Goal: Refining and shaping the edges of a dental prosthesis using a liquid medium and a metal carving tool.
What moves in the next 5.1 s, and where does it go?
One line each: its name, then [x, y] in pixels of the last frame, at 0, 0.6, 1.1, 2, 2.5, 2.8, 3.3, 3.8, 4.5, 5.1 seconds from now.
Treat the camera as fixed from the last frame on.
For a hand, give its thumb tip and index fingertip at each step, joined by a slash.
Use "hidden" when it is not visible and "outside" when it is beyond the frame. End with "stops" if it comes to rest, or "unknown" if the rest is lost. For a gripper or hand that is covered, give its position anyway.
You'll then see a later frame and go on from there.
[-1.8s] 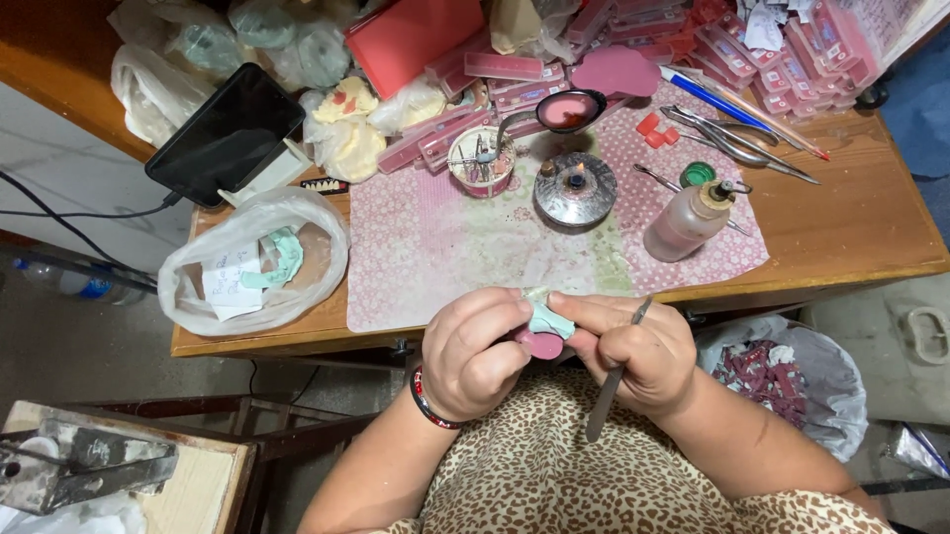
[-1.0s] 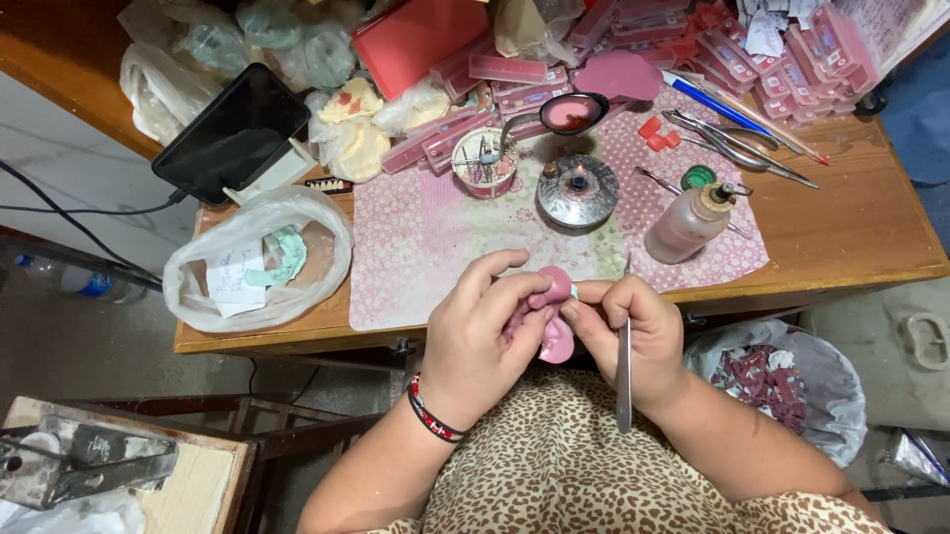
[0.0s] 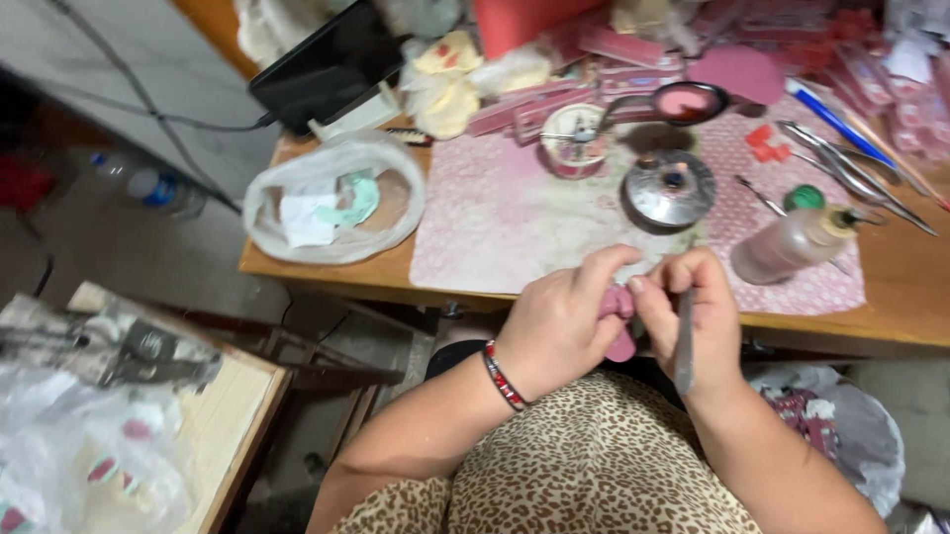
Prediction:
green dental cast with pink wax: [617, 314] [611, 295] [603, 268] [602, 261] [576, 260] [582, 259] [591, 259] [591, 258] [596, 274] [603, 281]
metal carving knife: [684, 326] [698, 324] [697, 322] [710, 335] [814, 301] [774, 335] [707, 347] [708, 347] outside [801, 362]
plastic alcohol torch bottle: [788, 246] [788, 246] [788, 246] [788, 246] [790, 248] [751, 280] [670, 298] [672, 295] outside outside
left hand: [616, 314]/[632, 253] [615, 310]/[599, 241] [597, 280]/[585, 228] [587, 274]/[574, 235] [589, 276]/[569, 232] [589, 268]/[567, 233] [580, 263]/[577, 232] [582, 263]/[581, 234] [613, 281]/[597, 249] [625, 302]/[607, 259]
right hand: [633, 281]/[675, 292] [657, 276]/[697, 297] [652, 265]/[687, 287] [662, 281]/[703, 301] [760, 267]/[846, 275] [714, 307]/[788, 305] [639, 321]/[716, 334] [641, 316]/[715, 335] [921, 261]/outside [749, 318]/[746, 309]

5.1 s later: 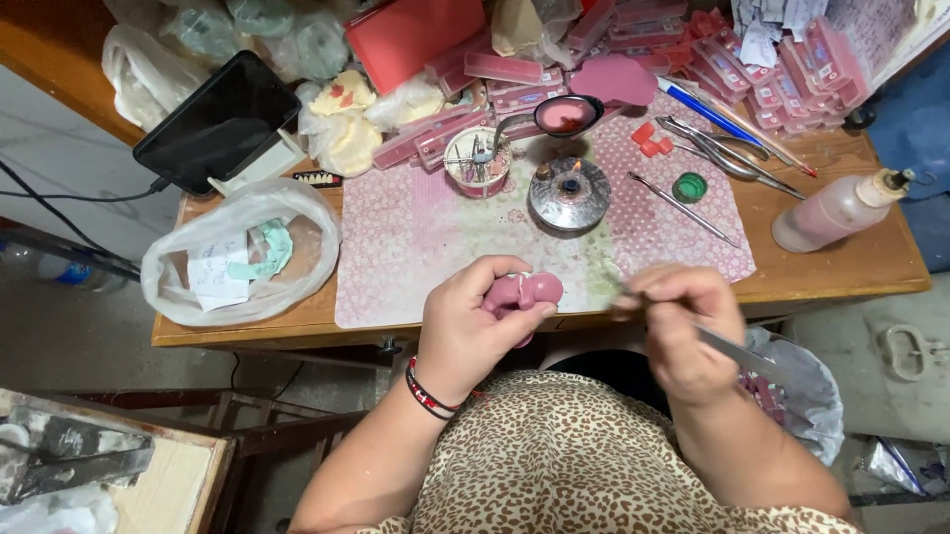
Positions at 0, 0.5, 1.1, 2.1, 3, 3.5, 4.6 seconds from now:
green dental cast with pink wax: [522, 292] [527, 298] [525, 300] [514, 298] [520, 316] [520, 319] [488, 303]
metal carving knife: [705, 338] [636, 350] [630, 334] [612, 357] [641, 335] [641, 336] [649, 323]
left hand: [546, 309]/[523, 270] [550, 309]/[530, 273] [539, 308]/[525, 279] [537, 298]/[509, 269] [546, 352]/[539, 307] [539, 347]/[536, 304] [517, 319]/[502, 278]
right hand: [655, 305]/[652, 297] [569, 330]/[595, 336] [568, 319]/[593, 326] [567, 326]/[585, 340] [585, 340]/[613, 336] [585, 343]/[614, 337] [593, 301]/[613, 303]

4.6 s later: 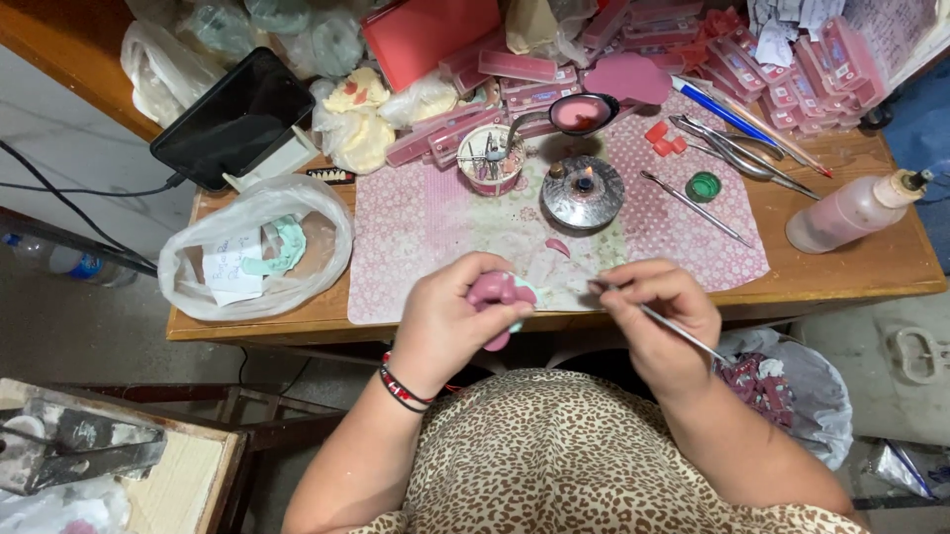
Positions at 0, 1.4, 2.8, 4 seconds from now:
green dental cast with pink wax: [499, 298] [540, 281] [546, 273] [579, 293]
metal carving knife: [661, 319] [858, 278] [670, 353] [692, 353]
plastic alcohol torch bottle: [851, 212] [853, 210] [619, 314] [848, 217]
left hand: [527, 315]/[512, 273] [539, 296]/[529, 252] [541, 280]/[519, 224] [573, 291]/[566, 239]
right hand: [604, 297]/[624, 299] [802, 231]/[883, 248] [614, 328]/[666, 342] [640, 325]/[658, 313]

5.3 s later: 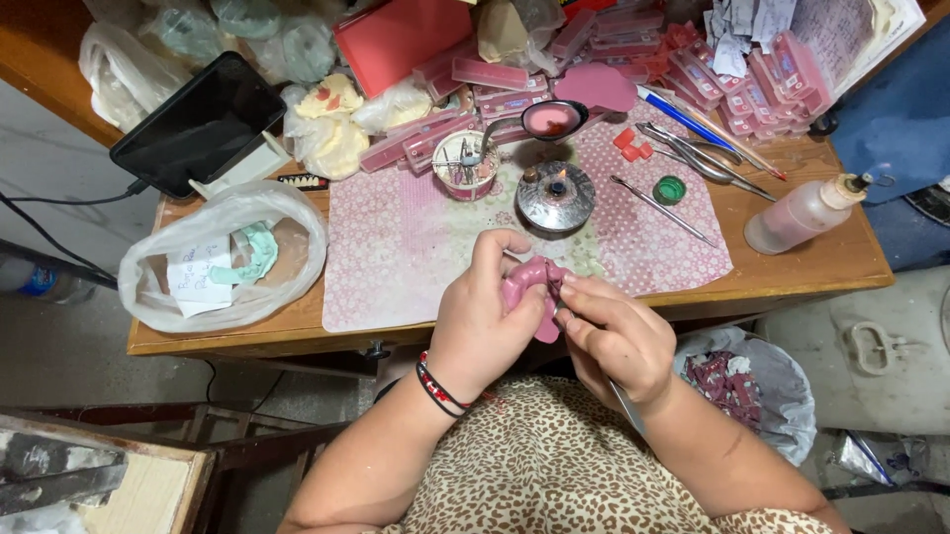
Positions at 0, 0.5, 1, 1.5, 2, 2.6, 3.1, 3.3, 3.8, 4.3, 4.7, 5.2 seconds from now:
green dental cast with pink wax: [534, 289] [531, 305] [531, 323] [531, 338] [536, 307] [535, 309] [549, 322] [545, 319] [555, 304] [533, 285] [533, 277] [526, 277]
metal carving knife: [616, 392] [633, 380] [662, 378] [655, 337] [620, 358] [598, 353] [718, 346] [854, 360] [856, 359] [766, 318] [647, 362] [647, 361]
plastic alcohol torch bottle: [802, 215] [802, 215] [802, 215] [802, 215] [802, 215] [802, 215] [802, 215] [802, 215] [802, 215] [755, 247] [597, 308] [598, 305]
left hand: [534, 294]/[521, 250] [530, 306]/[518, 261] [529, 324]/[525, 275] [529, 339]/[533, 297] [539, 314]/[517, 271] [540, 314]/[521, 275] [553, 317]/[531, 281] [554, 321]/[541, 278] [554, 315]/[568, 280] [534, 295]/[530, 260] [531, 275]/[513, 247] [544, 275]/[499, 245]
right hand: [555, 312]/[563, 332] [564, 323]/[575, 343] [576, 337]/[595, 353] [608, 356]/[612, 358] [549, 320]/[602, 329] [556, 314]/[593, 334] [655, 298]/[727, 310] [802, 298]/[872, 328] [832, 291]/[876, 312] [711, 273]/[792, 272] [575, 340]/[648, 334] [582, 329]/[649, 336]

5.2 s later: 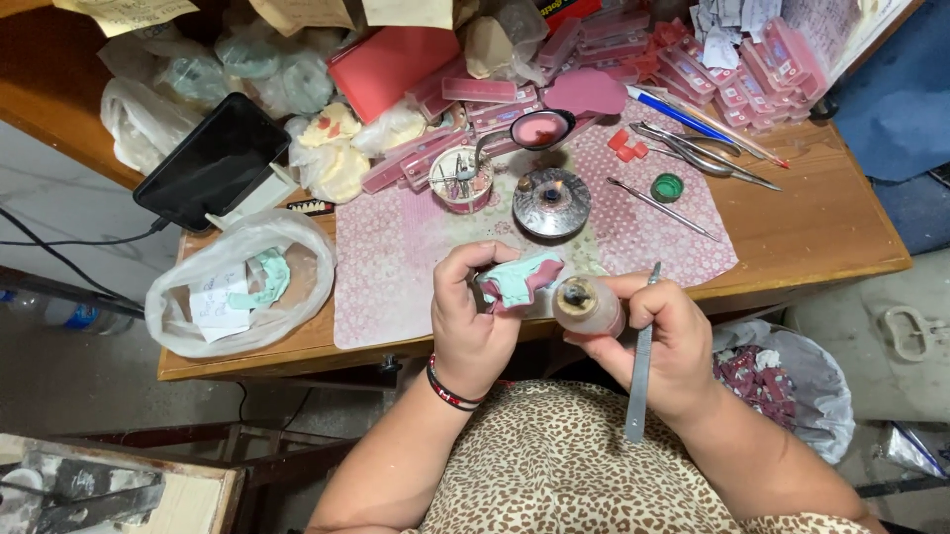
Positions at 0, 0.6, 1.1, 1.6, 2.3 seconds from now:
green dental cast with pink wax: [517, 282] [519, 271] [537, 290] [546, 315] [550, 326]
metal carving knife: [643, 357] [742, 305] [816, 309] [647, 319] [651, 321]
plastic alcohol torch bottle: [586, 306] [710, 244] [781, 203] stops
left hand: [536, 279]/[487, 252] [520, 283]/[508, 247] [539, 298]/[531, 269] [560, 316]/[553, 287] [552, 318]/[565, 298]
right hand: [577, 330]/[643, 332] [683, 268]/[755, 271] [817, 251]/[841, 276] [570, 315]/[611, 298] [578, 321]/[613, 298]

